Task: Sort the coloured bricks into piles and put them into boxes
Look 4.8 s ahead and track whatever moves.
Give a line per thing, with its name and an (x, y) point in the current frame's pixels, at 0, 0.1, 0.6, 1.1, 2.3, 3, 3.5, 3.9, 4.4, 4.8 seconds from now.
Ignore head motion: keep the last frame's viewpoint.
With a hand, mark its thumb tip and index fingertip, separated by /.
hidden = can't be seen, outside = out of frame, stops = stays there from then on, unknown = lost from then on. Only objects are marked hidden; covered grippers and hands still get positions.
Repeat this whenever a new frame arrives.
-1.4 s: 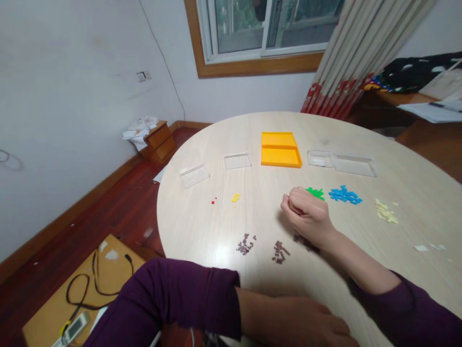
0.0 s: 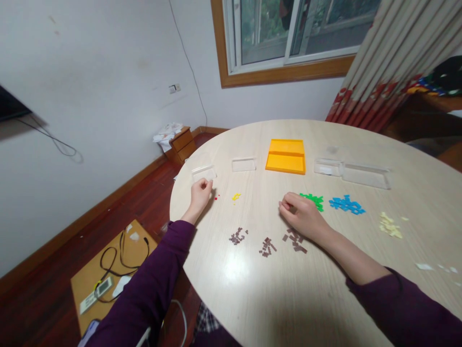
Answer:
tiny red brick: (219, 195) (219, 195) hidden hidden hidden (211, 188) (209, 192) (208, 197) (207, 203) (206, 207)
left hand: (211, 182)/(207, 191) (211, 181)/(209, 189) (218, 196)/(219, 193) (217, 197)/(220, 196) (220, 197)/(222, 199) (214, 181)/(212, 190) (210, 182)/(209, 189) (207, 208)/(209, 210) (206, 208)/(209, 207) (198, 209)/(208, 206)

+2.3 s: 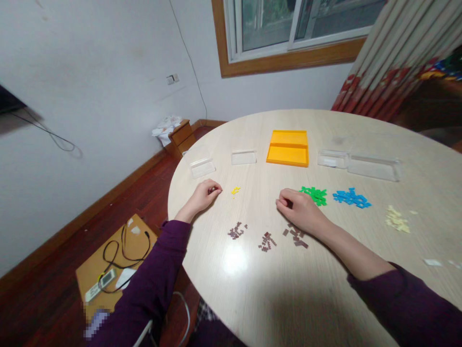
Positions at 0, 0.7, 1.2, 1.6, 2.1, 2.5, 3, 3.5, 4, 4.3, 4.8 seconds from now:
tiny red brick: hidden (209, 182) (207, 186) (206, 191) (205, 197) (204, 201) hidden hidden hidden hidden hidden
left hand: (219, 191)/(221, 193) (212, 174)/(211, 184) (208, 176)/(207, 183) (205, 203)/(207, 204) (205, 203)/(207, 201) (196, 203)/(206, 200) (199, 204)/(208, 204) (208, 201)/(215, 198) (231, 200)/(234, 200) (233, 198)/(234, 201) (215, 187)/(214, 199)

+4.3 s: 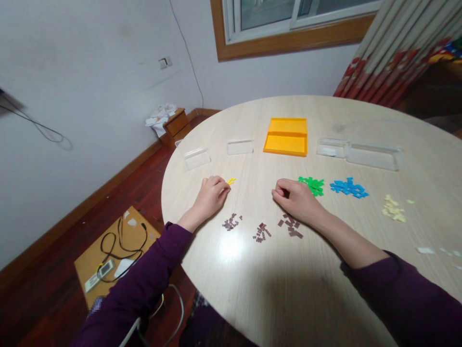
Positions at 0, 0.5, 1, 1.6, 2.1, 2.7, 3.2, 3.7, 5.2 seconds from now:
larger red brick: (214, 183) (214, 183) (214, 183) (214, 183) (214, 183) (214, 183) (214, 183) (214, 183) (251, 196)
tiny yellow brick: hidden hidden hidden hidden (189, 169) (191, 185) hidden hidden hidden
left hand: (228, 189)/(229, 192) (209, 178)/(209, 191) (219, 184)/(219, 184) (218, 183)/(220, 185) (190, 169)/(190, 173) (188, 187)/(192, 187) (185, 185)/(182, 189) (202, 192)/(203, 194) (249, 196)/(249, 198)

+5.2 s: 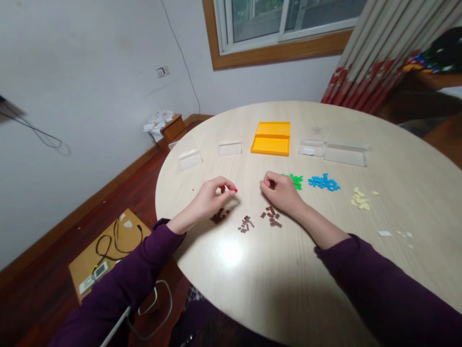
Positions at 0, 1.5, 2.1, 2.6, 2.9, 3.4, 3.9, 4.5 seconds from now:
larger red brick: (235, 191) hidden (293, 237) stops
left hand: (234, 191)/(235, 193) (224, 219)/(228, 220) (207, 215)/(213, 216) unknown
right hand: (263, 184)/(271, 189) (279, 234)/(263, 232) (316, 234)/(308, 233) (382, 262)/(376, 268) (410, 261)/(403, 268) (412, 245)/(406, 245) (406, 230)/(399, 237) (403, 230)/(397, 234)

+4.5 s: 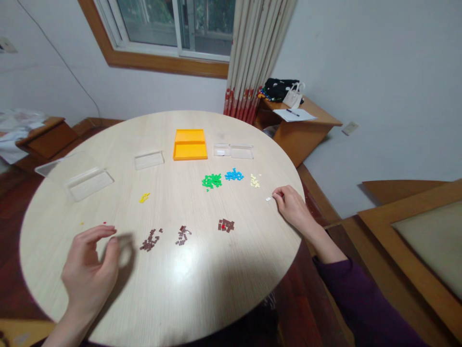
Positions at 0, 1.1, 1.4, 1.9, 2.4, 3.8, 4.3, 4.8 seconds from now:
tiny white brick: (273, 196) (235, 179) (113, 204) (95, 216) (89, 215) hidden hidden hidden
left hand: (119, 242)/(111, 235) (75, 228)/(77, 223) (80, 229)/(88, 224) (78, 229)/(85, 224) (79, 210)/(86, 206) (99, 225)/(103, 220) (104, 222)/(106, 223) (110, 219)/(104, 226)
right hand: (275, 194)/(274, 197) (232, 181)/(240, 183) (113, 203)/(117, 208) (97, 212)/(98, 218) (94, 213)/(91, 221) (218, 183)/(220, 183) (286, 192)/(282, 191) (278, 196)/(272, 195)

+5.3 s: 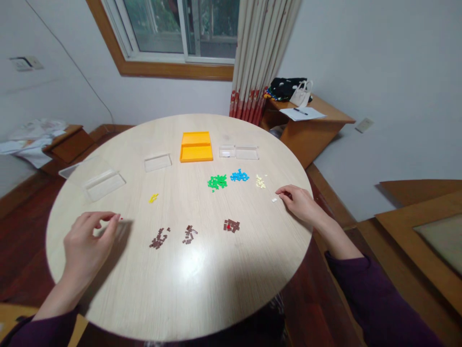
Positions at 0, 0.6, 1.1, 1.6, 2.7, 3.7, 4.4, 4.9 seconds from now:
tiny red brick: (122, 219) (122, 219) (122, 219) (122, 219) (124, 211) hidden (163, 177) hidden
left hand: (118, 215)/(115, 219) (74, 222)/(78, 221) (98, 226)/(102, 220) (100, 225)/(108, 227) (114, 211)/(122, 214) (162, 173)/(167, 175) (157, 179)/(158, 176) (165, 181)/(166, 184)
right hand: (282, 194)/(275, 195) (263, 188)/(264, 190) (236, 200)/(240, 201) (233, 204)/(237, 205) (234, 203)/(236, 204) (239, 199)/(237, 201) (231, 197)/(230, 199) (201, 202)/(199, 207)

